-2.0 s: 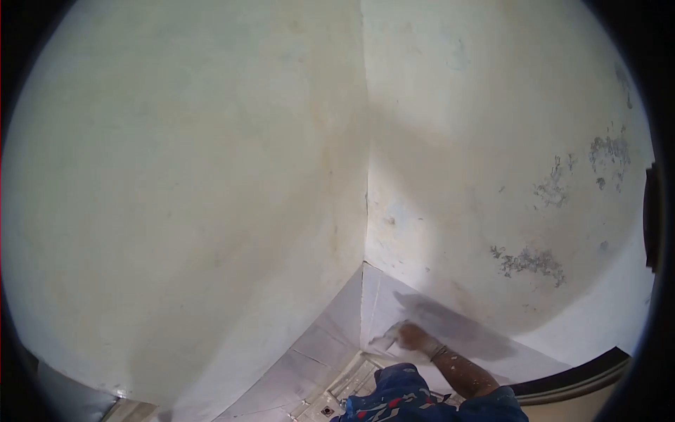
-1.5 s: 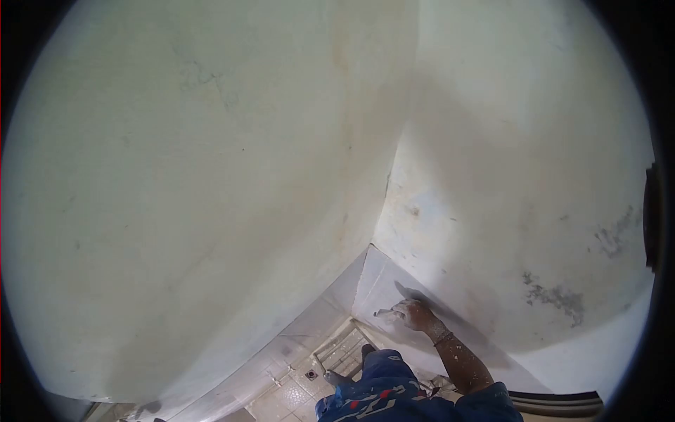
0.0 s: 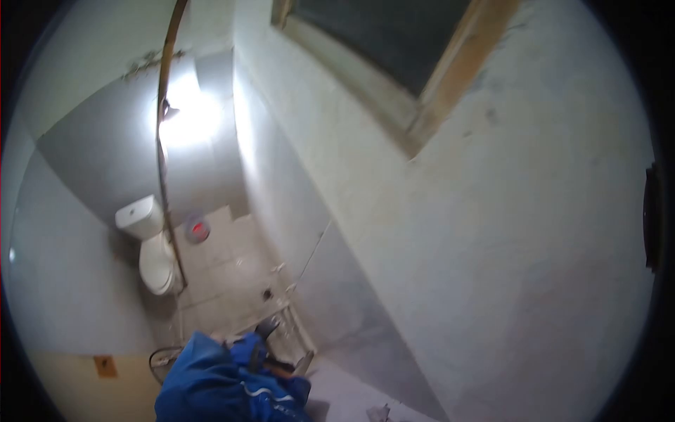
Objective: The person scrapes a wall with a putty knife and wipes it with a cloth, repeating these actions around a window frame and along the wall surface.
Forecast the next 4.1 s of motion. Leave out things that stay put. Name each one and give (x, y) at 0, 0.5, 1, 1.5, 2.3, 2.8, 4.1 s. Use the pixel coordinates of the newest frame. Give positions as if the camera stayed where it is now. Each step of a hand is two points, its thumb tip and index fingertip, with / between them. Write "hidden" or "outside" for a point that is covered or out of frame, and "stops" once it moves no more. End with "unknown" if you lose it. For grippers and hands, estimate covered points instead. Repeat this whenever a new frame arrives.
metal putty knife: hidden hidden hidden hidden (252, 234) (271, 202) (283, 218)
folded whitish sanding cloth: (378, 414) (374, 416) (380, 408) (387, 399) hidden (402, 195) (401, 216)
left hand: (188, 380)/(177, 374) outside (185, 378)/(179, 374) (190, 356)/(186, 353) (251, 256)/(255, 248) (266, 228)/(274, 205) (284, 235)/(289, 244)
right hand: (382, 419)/(382, 418) (380, 420)/(383, 420) (386, 417)/(388, 418) (396, 406)/(402, 402) unknown

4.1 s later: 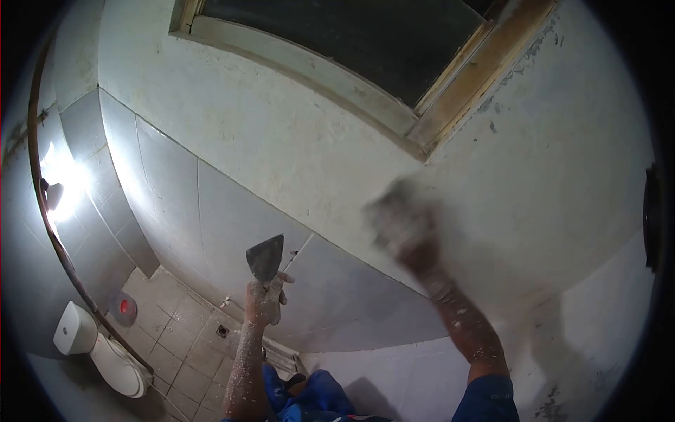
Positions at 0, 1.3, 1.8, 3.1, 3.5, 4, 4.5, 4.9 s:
metal putty knife: (266, 262) (332, 352) (335, 338) (440, 279) (434, 279) (431, 278) (431, 277) (433, 268)
folded whitish sanding cloth: (394, 209) (342, 334) (353, 353) (377, 184) (388, 191) (387, 188) (389, 189) (374, 230)
left hand: (279, 277)/(287, 282) (331, 367)/(331, 354) (337, 353)/(339, 342) (368, 217)/(388, 187) (371, 215)/(389, 177) (377, 214)/(388, 177) (379, 212)/(389, 176) (372, 252)/(373, 219)
right hand: (381, 234)/(374, 210) (342, 341)/(339, 335) (353, 361)/(353, 344) (429, 287)/(467, 266) (417, 282)/(452, 262) (411, 279)/(448, 261) (412, 276)/(449, 260) (414, 267)/(452, 252)

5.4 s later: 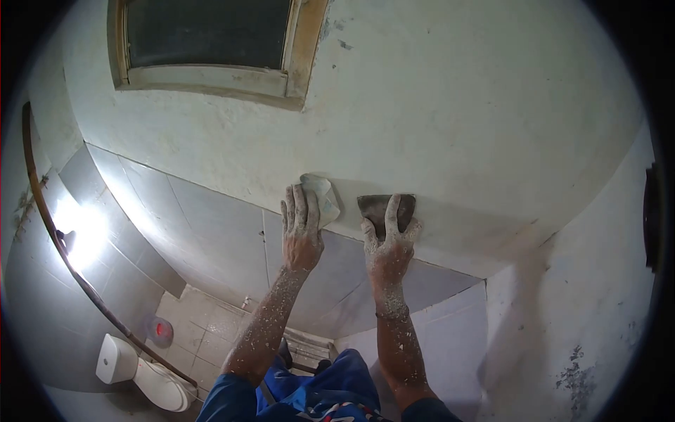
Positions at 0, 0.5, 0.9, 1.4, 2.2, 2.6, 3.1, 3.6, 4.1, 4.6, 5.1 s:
metal putty knife: (384, 214) (389, 210) (388, 213) (386, 203) (384, 189) (375, 185) (421, 93) (384, 92) (274, 130) (289, 129) (295, 97)
folded whitish sanding cloth: (320, 199) (322, 204) (324, 205) (323, 205) (323, 205) (321, 203) (333, 179) (209, 107) (245, 153) (289, 161) (276, 138)
left hand: (315, 222)/(311, 189) (332, 221)/(316, 194) (334, 220)/(322, 200) (333, 223)/(323, 202) (332, 223)/(320, 200) (330, 222)/(317, 198) (335, 194)/(331, 166) (235, 126)/(217, 107) (265, 162)/(242, 141) (292, 181)/(277, 155) (282, 143)/(260, 119)
right hand: (363, 222)/(397, 195) (369, 219)/(400, 191) (368, 222)/(395, 192) (364, 211)/(394, 181) (361, 197)/(391, 165) (354, 198)/(383, 161) (398, 111)/(428, 64) (398, 104)/(384, 65) (297, 122)/(271, 116) (309, 121)/(281, 119) (311, 90)/(288, 79)

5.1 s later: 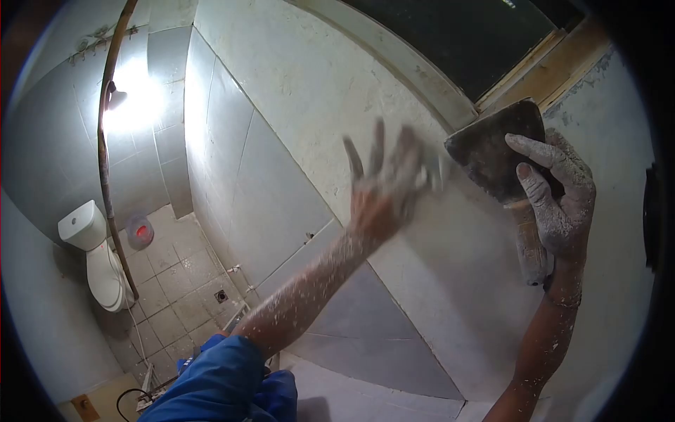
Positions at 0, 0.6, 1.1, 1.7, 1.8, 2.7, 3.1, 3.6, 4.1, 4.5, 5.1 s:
metal putty knife: (502, 158) (510, 136) (431, 218) (422, 182) (407, 166) (420, 170) (439, 186) (450, 188) (446, 179) (438, 173) (427, 170)
folded whitish sanding cloth: (420, 169) (421, 190) (364, 177) (376, 214) (379, 217) (375, 213) (375, 211) (389, 197) stops
left hand: (421, 177)/(419, 136) (385, 215)/(415, 175) (372, 211)/(357, 170) (384, 242)/(367, 207) (387, 247)/(371, 212) (386, 237)/(369, 203) (390, 237)/(369, 203) (404, 229)/(392, 190) (403, 228)/(393, 191) (399, 225)/(389, 187) (393, 231)/(392, 191)
right hand: (521, 166)/(512, 136) (522, 151)/(520, 100) (439, 251)/(444, 197) (433, 216)/(427, 172) (427, 201)/(415, 157) (434, 197)/(425, 153) (444, 222)/(445, 175) (454, 223)/(454, 178) (446, 218)/(449, 173) (435, 201)/(438, 158) (431, 208)/(432, 168)

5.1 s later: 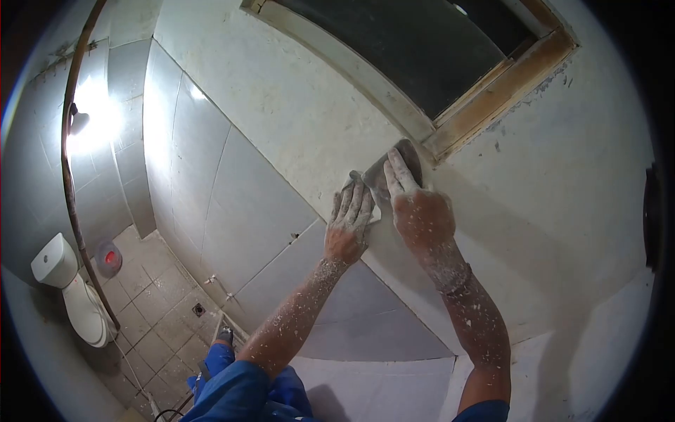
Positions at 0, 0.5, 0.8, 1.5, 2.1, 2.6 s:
metal putty knife: (394, 172) (393, 181) (393, 185) (496, 196) (510, 196) (510, 202)
folded whitish sanding cloth: (362, 196) (359, 194) (357, 194) (363, 112) (422, 151) hidden
left hand: (369, 220)/(365, 189) (370, 218)/(364, 190) (368, 220)/(365, 189) (385, 162)/(376, 127) (406, 168)/(422, 156) (253, 43)/(249, 42)
right hand: (400, 200)/(398, 170) (406, 208)/(397, 179) (407, 210)/(396, 178) (491, 225)/(494, 172) (504, 227)/(503, 179) (502, 237)/(504, 182)

